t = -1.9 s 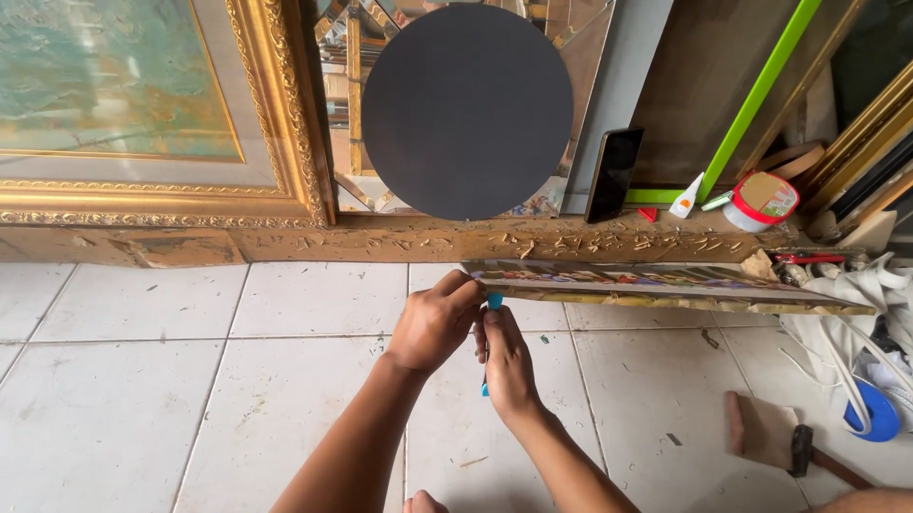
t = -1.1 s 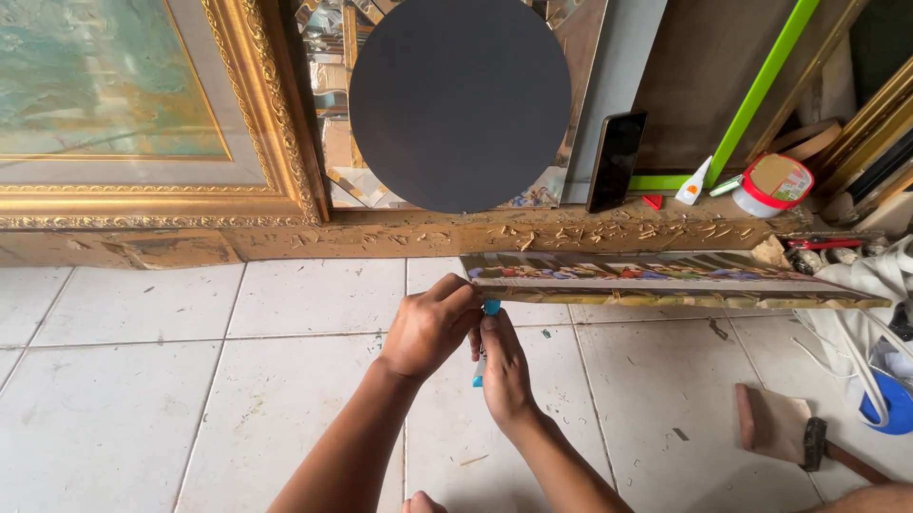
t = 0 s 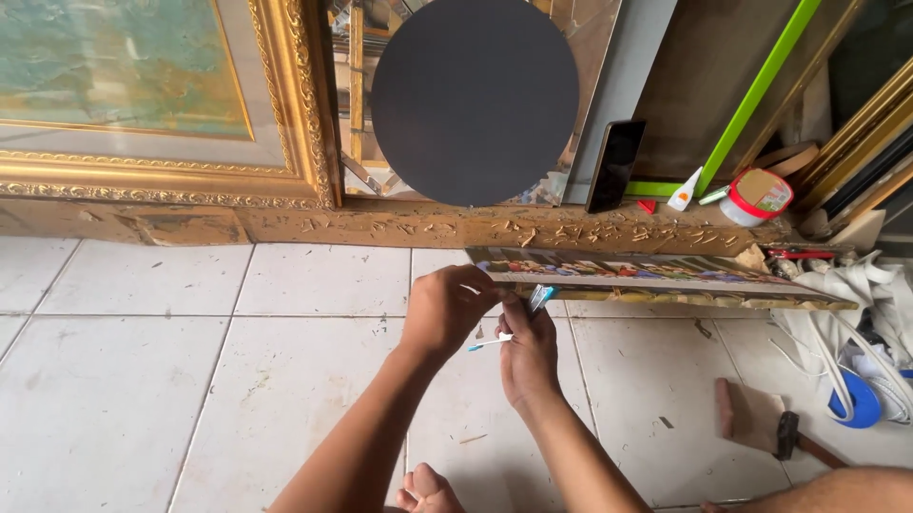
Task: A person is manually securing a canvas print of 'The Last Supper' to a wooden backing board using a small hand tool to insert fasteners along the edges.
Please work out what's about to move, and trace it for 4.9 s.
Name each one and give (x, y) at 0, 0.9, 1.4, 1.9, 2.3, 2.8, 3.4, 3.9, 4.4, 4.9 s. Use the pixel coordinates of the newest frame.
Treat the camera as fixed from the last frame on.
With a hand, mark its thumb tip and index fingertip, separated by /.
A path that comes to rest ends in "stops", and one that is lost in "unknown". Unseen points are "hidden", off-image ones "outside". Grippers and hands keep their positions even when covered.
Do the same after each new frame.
small blue and metal stapler: (519, 319) (507, 316) (500, 315) (501, 317) (502, 317) (501, 317) (501, 318) (499, 315) (526, 317) (520, 324)
left hand: (496, 298)/(492, 288) (500, 285)/(493, 277) (501, 289)/(492, 279) (498, 287)/(494, 278) (498, 287)/(495, 279) (499, 280)/(490, 278) (496, 279)/(489, 278) (490, 273)/(485, 274) (488, 283)/(488, 282) (485, 289)/(489, 284)
right hand: (501, 294)/(506, 301) (518, 300)/(499, 301) (510, 298)/(497, 303) (507, 301)/(495, 305) (508, 300)/(495, 306) (507, 302)/(496, 304) (509, 298)/(497, 309) (507, 293)/(491, 301) (510, 286)/(510, 292) (513, 289)/(504, 297)

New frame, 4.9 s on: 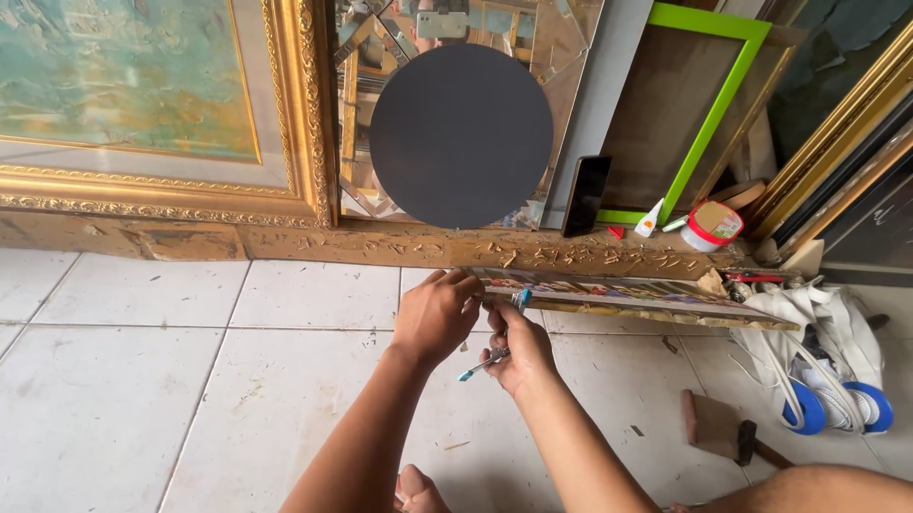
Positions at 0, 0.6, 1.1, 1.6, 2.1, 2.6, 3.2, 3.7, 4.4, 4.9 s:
Last Supper print on wooden board: (622, 296) (625, 294) (609, 299) (644, 277) (620, 276) (505, 229) (531, 256) (565, 269) stops
small blue and metal stapler: (504, 332) (520, 341) (564, 352) (680, 377) (665, 383) (632, 370) (742, 341) (798, 316) hidden hidden
left hand: (472, 299)/(476, 294) (462, 277)/(459, 298) (476, 309)/(465, 303) (452, 319)/(456, 273) (563, 359)/(556, 347) (461, 306)/(474, 295) (432, 315)/(454, 286) (485, 346)/(497, 328) (572, 358)/(542, 314) (605, 372)/(594, 350)
right hand: (497, 301)/(489, 308) (520, 292)/(522, 304) (561, 311)/(571, 320) (710, 331)/(701, 344) (673, 343)/(667, 356) (610, 373)/(593, 365) (766, 300)/(729, 293) (777, 293)/(761, 293) (752, 302)/(720, 299) (757, 309)/(718, 303)

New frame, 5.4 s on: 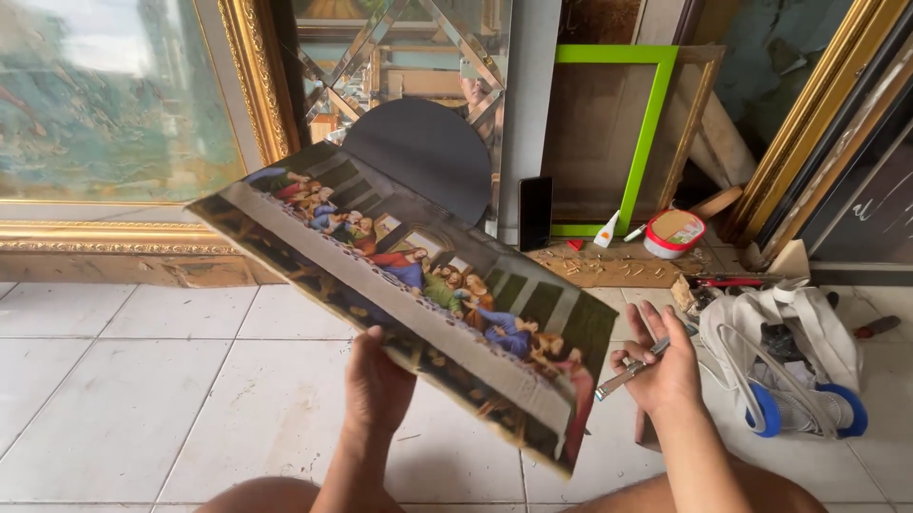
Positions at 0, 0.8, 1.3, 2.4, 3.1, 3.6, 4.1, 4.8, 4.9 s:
Last Supper print on wooden board: (421, 282) (438, 269) (441, 262) (437, 264) (425, 372) (413, 362) (403, 359) (395, 364) (395, 364)
small blue and metal stapler: (631, 370) (620, 377) (626, 372) (629, 366) (598, 393) (544, 406) (506, 358) (474, 332) (475, 332)
left hand: (375, 334)/(395, 301) (440, 336)/(419, 294) (470, 347)/(457, 311) (461, 346)/(470, 348) (469, 337)/(477, 353) (470, 324)/(477, 337) (468, 329)/(477, 337) stops
right hand: (669, 310)/(648, 306) (620, 322)/(595, 318) (630, 320)/(611, 318) (630, 318)/(606, 308) (626, 331)/(594, 351) (563, 356)/(541, 375) (501, 335)/(489, 323) (477, 343)/(472, 304) (477, 343)/(474, 304)

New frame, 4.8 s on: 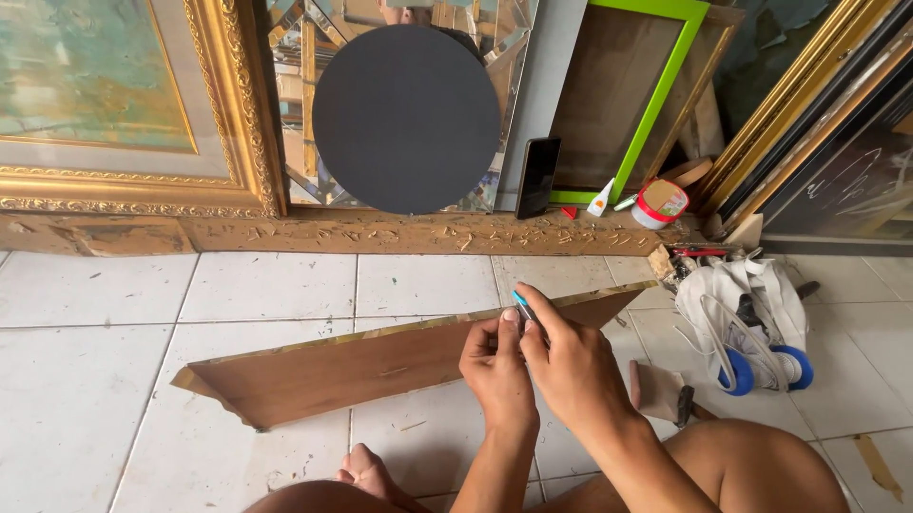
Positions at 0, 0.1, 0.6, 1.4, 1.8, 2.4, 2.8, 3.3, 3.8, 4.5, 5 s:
Last Supper print on wooden board: (421, 356) (421, 356) (420, 358) (421, 362) (431, 369) (472, 282) (463, 262) (527, 339) (493, 307) (552, 284) (488, 324)
small blue and metal stapler: (528, 319) (529, 319) (526, 323) (581, 330) (553, 339) (572, 394) (594, 361) (623, 319) (612, 358) (627, 366) (619, 345)
left hand: (509, 318)/(520, 324) (510, 319)/(521, 326) (509, 318)/(519, 328) (511, 318)/(524, 331) (512, 322)/(514, 358) (490, 340)/(501, 349) (446, 366)/(441, 382) (459, 318)/(466, 275) (602, 457)/(581, 391) (461, 336)/(484, 342) (429, 337)/(460, 344)
right hand: (533, 333)/(522, 287) (533, 332)/(524, 286) (527, 333)/(525, 288) (573, 335)/(568, 289) (543, 349)/(534, 305) (553, 368)/(543, 383) (706, 276)/(675, 279) (627, 287)/(591, 307) (609, 319)/(591, 314) (628, 316)/(613, 312) (588, 338)/(583, 335)

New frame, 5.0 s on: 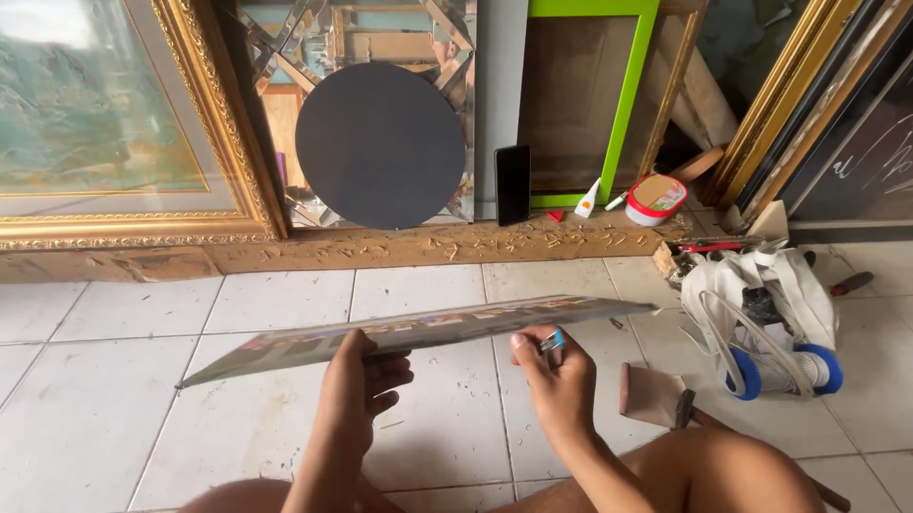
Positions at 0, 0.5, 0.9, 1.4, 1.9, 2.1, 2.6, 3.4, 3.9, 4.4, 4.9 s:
Last Supper print on wooden board: (425, 332) (436, 351) (434, 344) (432, 333) (432, 325) (432, 322) stops
small blue and metal stapler: (551, 351) (521, 344) (535, 365) (523, 349) (528, 291) (513, 282) (530, 290) (529, 328) (529, 299) (523, 298) (514, 290)
left hand: (365, 344)/(399, 351) (380, 350)/(402, 356) (378, 328)/(395, 350) (353, 301)/(398, 332) (459, 291)/(465, 289) (459, 286)/(465, 286) (458, 286)/(465, 287) (459, 286)/(463, 287) (459, 286)/(463, 286) (459, 284)/(464, 286) (467, 291)/(467, 285)
right hand: (517, 343)/(518, 341) (512, 343)/(508, 325) (516, 311)/(507, 324) (505, 303)/(502, 313) (499, 297)/(507, 291) (514, 284)/(492, 271) (506, 271)/(503, 264) (515, 314)/(514, 314) (526, 284)/(512, 279) (523, 278)/(507, 282) (510, 286)/(492, 271)

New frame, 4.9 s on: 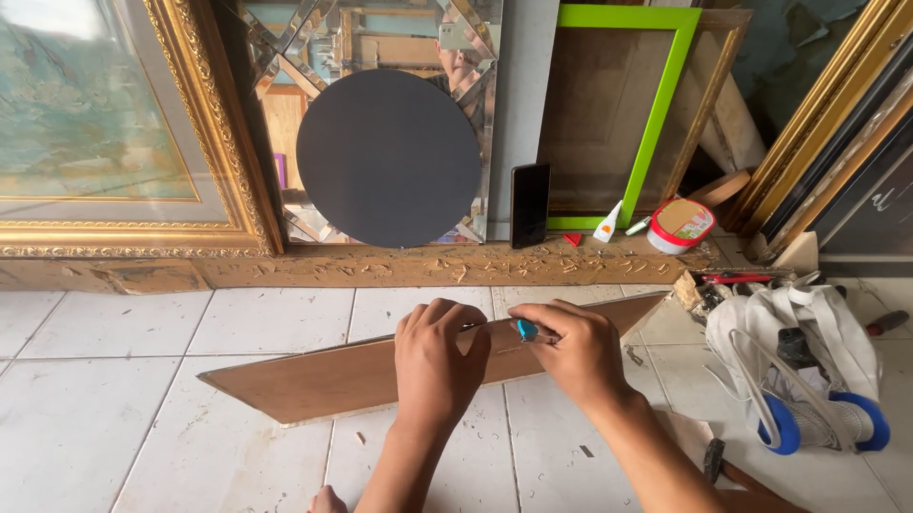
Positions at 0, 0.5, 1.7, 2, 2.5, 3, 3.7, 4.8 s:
Last Supper print on wooden board: (439, 359) (433, 361) (429, 362) (421, 365) (419, 369) stops
small blue and metal stapler: (535, 332) (541, 328) (540, 332) (525, 372) (523, 375) (522, 375) (545, 378) (526, 365)
left hand: (482, 332)/(483, 325) (479, 327)/(485, 325) (490, 333)/(499, 316) (492, 335)/(495, 320) (491, 334)/(492, 323) (489, 325)/(490, 339) stops
right hand: (530, 327)/(511, 311) (515, 328)/(510, 316) (538, 355)/(544, 309) (520, 349)/(520, 300) (513, 347)/(507, 302) (512, 337)/(500, 303) (582, 292)/(566, 326) (514, 340)/(504, 316)

